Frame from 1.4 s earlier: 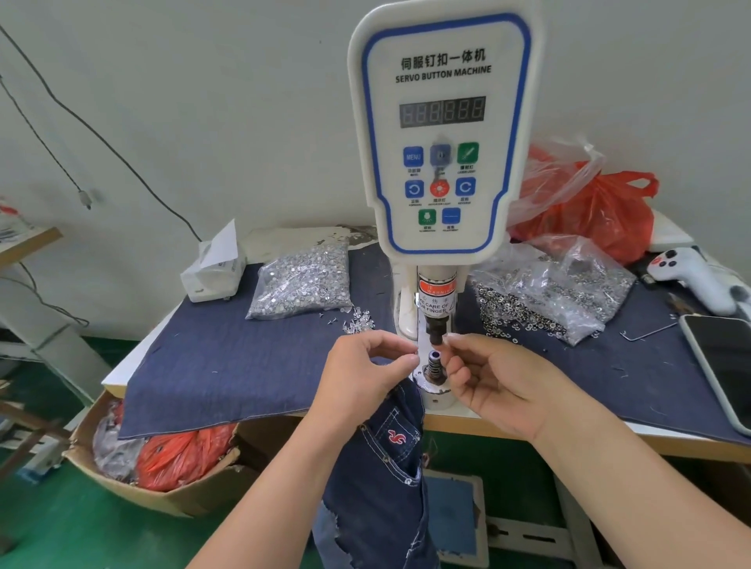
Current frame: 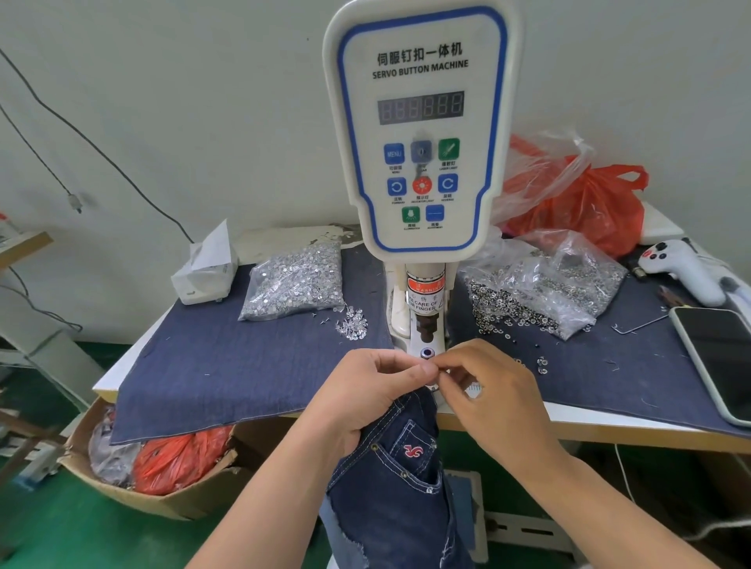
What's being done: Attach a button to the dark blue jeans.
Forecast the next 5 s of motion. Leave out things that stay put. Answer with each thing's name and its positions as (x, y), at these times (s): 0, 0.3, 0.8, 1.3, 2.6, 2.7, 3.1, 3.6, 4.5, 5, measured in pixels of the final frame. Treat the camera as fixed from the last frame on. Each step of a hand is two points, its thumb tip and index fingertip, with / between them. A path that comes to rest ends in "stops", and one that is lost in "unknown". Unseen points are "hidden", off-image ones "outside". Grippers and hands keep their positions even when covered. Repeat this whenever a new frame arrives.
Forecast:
dark blue denim jeans: (393, 487) (400, 482) (389, 488) (388, 487) (462, 484) (470, 471) (452, 433) stops
left hand: (436, 362)/(437, 369) (422, 347)/(435, 367) (407, 347)/(411, 366) (407, 351)/(408, 368) (437, 385)/(411, 414) (415, 395)/(401, 412) (394, 338)/(418, 341) (393, 326)/(392, 348) (401, 330)/(401, 347) (400, 332)/(400, 347)
right hand: (436, 377)/(432, 367) (435, 370)/(438, 365) (430, 344)/(434, 343) (426, 348)/(437, 349) (452, 393)/(452, 396) (455, 380)/(449, 384) (455, 335)/(441, 349) (448, 358)/(447, 368) (457, 350)/(453, 365) (458, 352)/(459, 366)

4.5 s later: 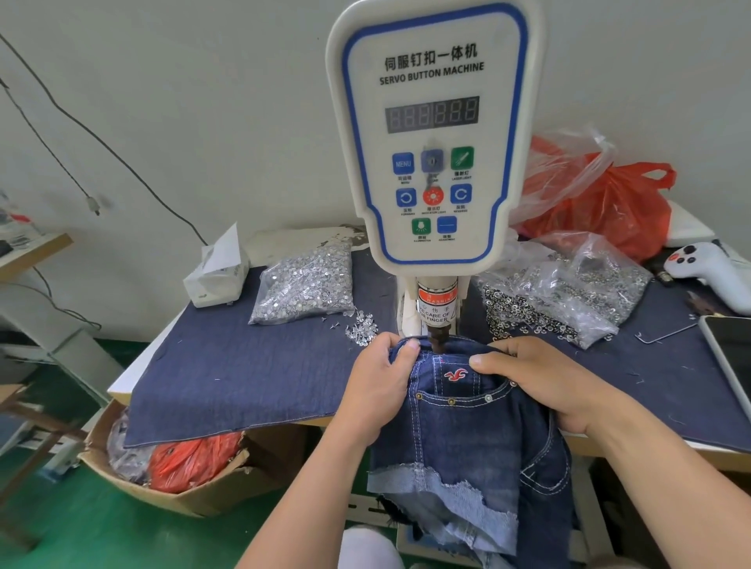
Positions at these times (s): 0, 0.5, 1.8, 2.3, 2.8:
right hand: (470, 360)/(466, 375) (472, 364)/(472, 376) (472, 366)/(477, 382) (469, 367)/(476, 377) (456, 365)/(454, 362)

